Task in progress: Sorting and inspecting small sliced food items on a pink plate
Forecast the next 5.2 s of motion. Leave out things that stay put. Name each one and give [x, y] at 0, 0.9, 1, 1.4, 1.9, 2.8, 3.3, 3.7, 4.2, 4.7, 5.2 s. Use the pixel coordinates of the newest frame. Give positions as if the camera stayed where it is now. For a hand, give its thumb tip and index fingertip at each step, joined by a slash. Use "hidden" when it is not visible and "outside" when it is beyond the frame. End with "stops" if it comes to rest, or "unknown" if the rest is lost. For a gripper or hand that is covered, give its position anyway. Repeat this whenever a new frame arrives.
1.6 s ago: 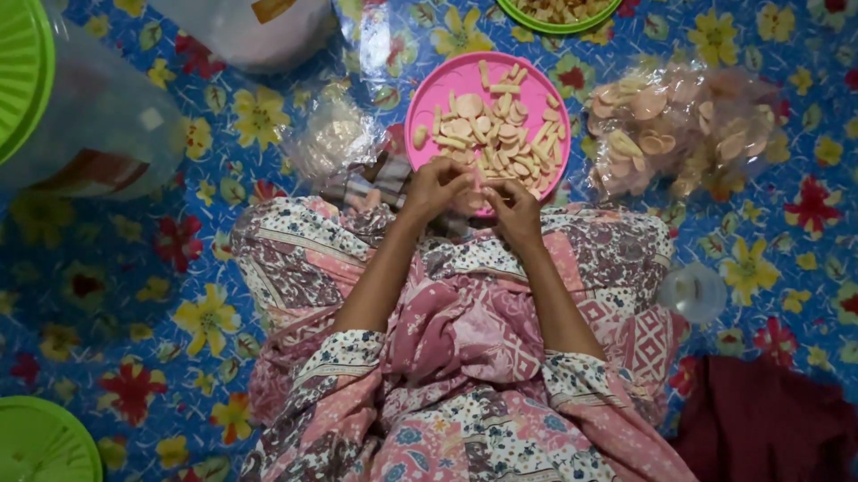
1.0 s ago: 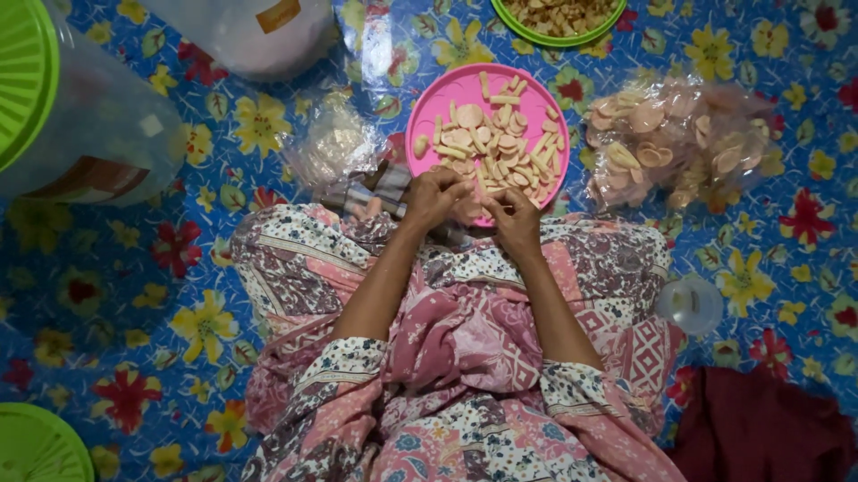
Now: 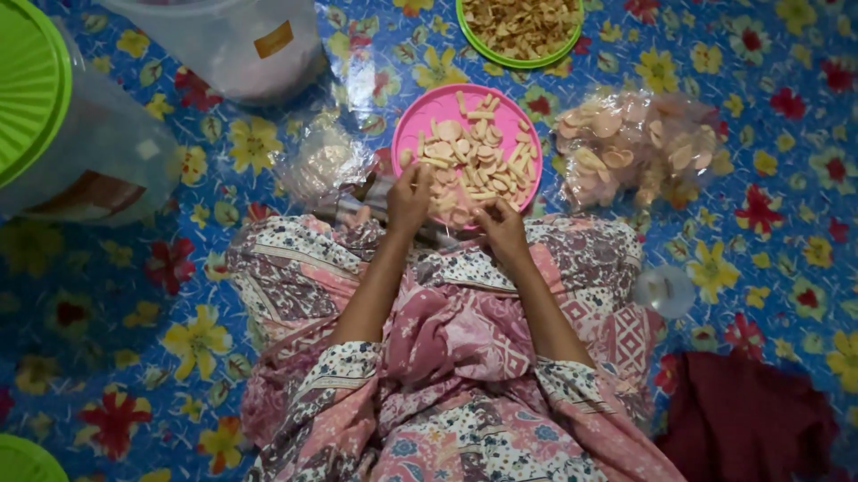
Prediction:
small clear plastic bag of crackers: [453, 209] [675, 109] stops
small clear plastic bag: hidden hidden hidden hidden [315, 152] [273, 149] [452, 201] [452, 202] [450, 195] [450, 199] [487, 190]
left hand: [430, 170]/[432, 170] [445, 179]/[442, 172] [445, 179]/[442, 175] [414, 165]/[414, 152] [342, 174]/[326, 166] [260, 151]/[259, 150] [433, 182]/[433, 182] [445, 193]/[433, 180] [431, 175]/[429, 182] [419, 179]/[419, 184] [335, 166]/[325, 171]
right hand: [473, 211]/[476, 207] [568, 169]/[580, 171] [530, 184]/[530, 176] [480, 198]/[480, 190] [471, 196]/[471, 189] [476, 205]/[475, 197] [498, 200]/[483, 197] [467, 213]/[470, 199] [477, 205]/[477, 199] [485, 199]/[486, 199] [511, 195]/[507, 197]

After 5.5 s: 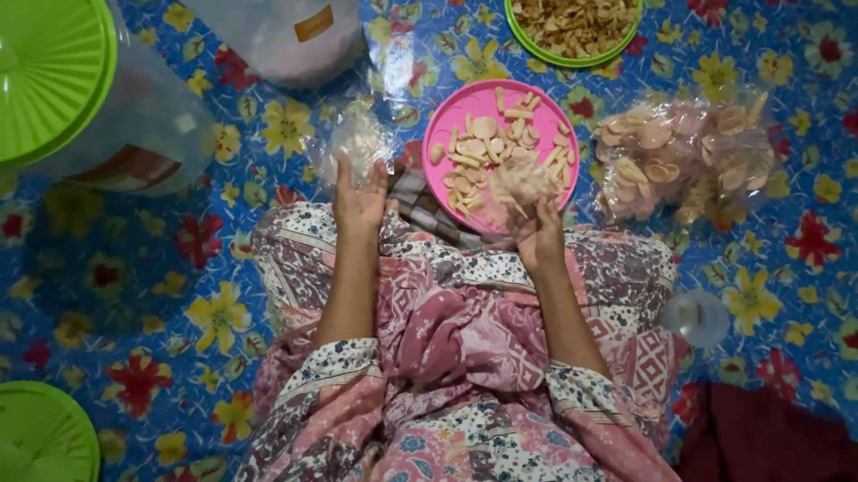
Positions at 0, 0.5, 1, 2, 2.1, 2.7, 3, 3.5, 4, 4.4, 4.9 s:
small clear plastic bag: [519, 191] [494, 198] [491, 203] [520, 203] [518, 201] [497, 212] [491, 204] [482, 196] [481, 188] [480, 191] [485, 199]
left hand: [334, 156]/[354, 166] [481, 176]/[466, 160] [498, 184]/[488, 168] [360, 152]/[353, 140] [347, 159]/[348, 158] [507, 224]/[493, 165] [491, 202]/[485, 191] [457, 169]/[452, 163] [450, 174]/[437, 154] [454, 172]/[446, 159] [490, 207]/[489, 201]
right hand: [544, 197]/[540, 198] [523, 200]/[515, 205] [514, 198]/[509, 206] [538, 201]/[531, 208] [538, 201]/[530, 208] [519, 203]/[515, 207] [513, 199]/[505, 200] [507, 205]/[510, 200] [507, 206]/[518, 191] [505, 205]/[508, 201] [489, 211]/[494, 206]

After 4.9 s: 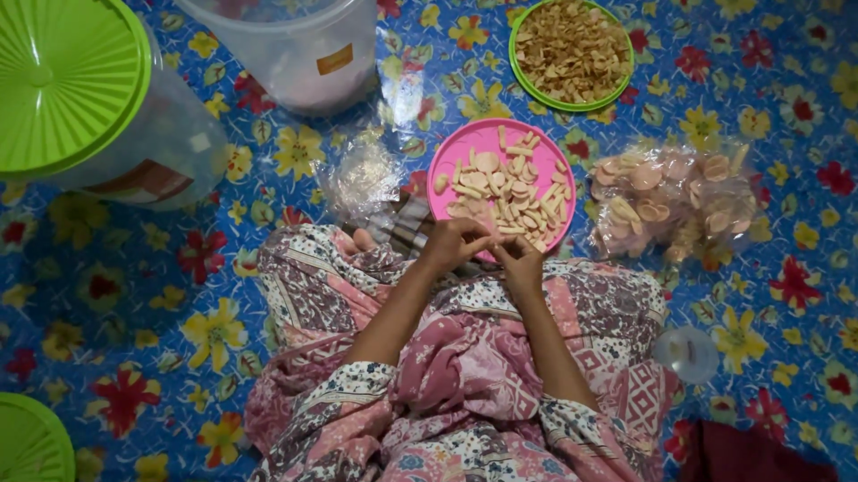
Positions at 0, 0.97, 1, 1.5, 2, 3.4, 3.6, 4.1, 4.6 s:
left hand: [493, 241]/[492, 235] [485, 226]/[479, 227] [486, 227]/[479, 228] [481, 235]/[484, 225] [484, 225]/[488, 210] [484, 223]/[481, 208] [482, 224]/[480, 208] [485, 234]/[485, 218] [488, 241]/[493, 226]
right hand: [491, 244]/[496, 240] [500, 241]/[493, 236] [500, 242]/[492, 235] [511, 249]/[505, 234] [517, 249]/[513, 235] [547, 246]/[545, 233] [526, 256]/[535, 238] [526, 240]/[528, 229] [507, 244]/[511, 236]

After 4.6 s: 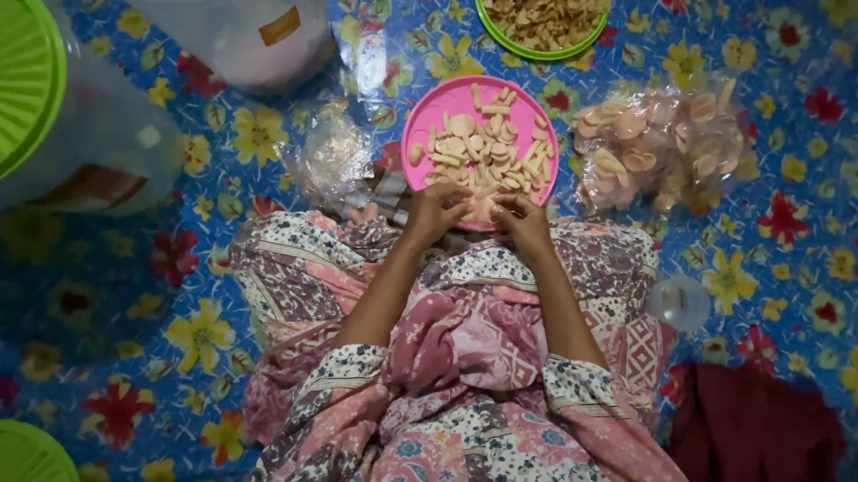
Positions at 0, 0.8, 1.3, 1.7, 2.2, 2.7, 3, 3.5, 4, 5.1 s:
left hand: [471, 209]/[475, 192] [475, 213]/[477, 187] [475, 207]/[481, 181] [458, 181]/[453, 160] [458, 181]/[451, 163] [457, 184]/[452, 166] [465, 191]/[465, 171] [471, 204]/[470, 185] [472, 212]/[471, 180] [476, 209]/[474, 177]
right hand: [491, 209]/[495, 200] [485, 207]/[490, 205] [486, 207]/[490, 203] [509, 166]/[515, 163] [499, 161]/[505, 144] [506, 176]/[514, 151] [508, 191]/[512, 183] [495, 200]/[499, 193] [491, 201]/[495, 191] [482, 201]/[492, 184]

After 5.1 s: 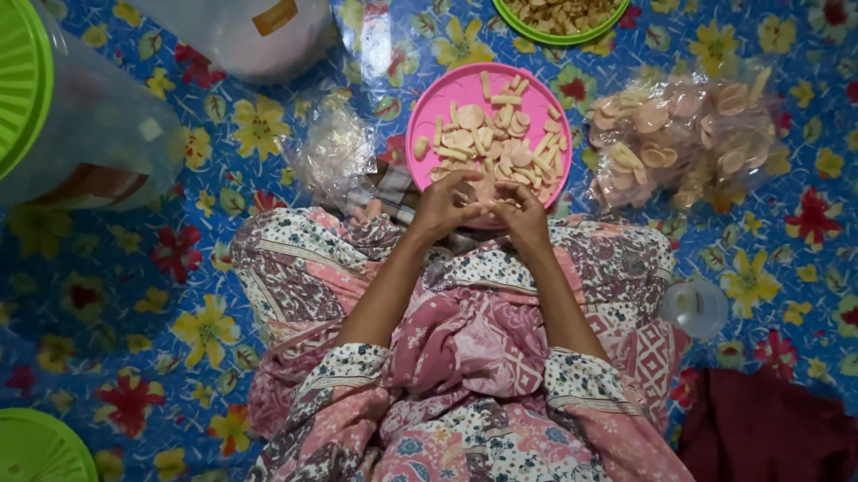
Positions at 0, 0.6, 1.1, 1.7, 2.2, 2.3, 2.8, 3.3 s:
left hand: [482, 209]/[480, 176] [478, 212]/[476, 193] [472, 204]/[469, 186] [471, 193]/[468, 174] [475, 190]/[471, 182] [474, 190]/[471, 182] [469, 196]/[467, 190] [479, 195]/[475, 187]
right hand: [488, 200]/[500, 183] [487, 209]/[496, 192] [475, 217]/[480, 197] [478, 206]/[485, 202] [489, 195]/[494, 192] [487, 197]/[494, 191] [486, 199]/[496, 193] [485, 206]/[494, 190]

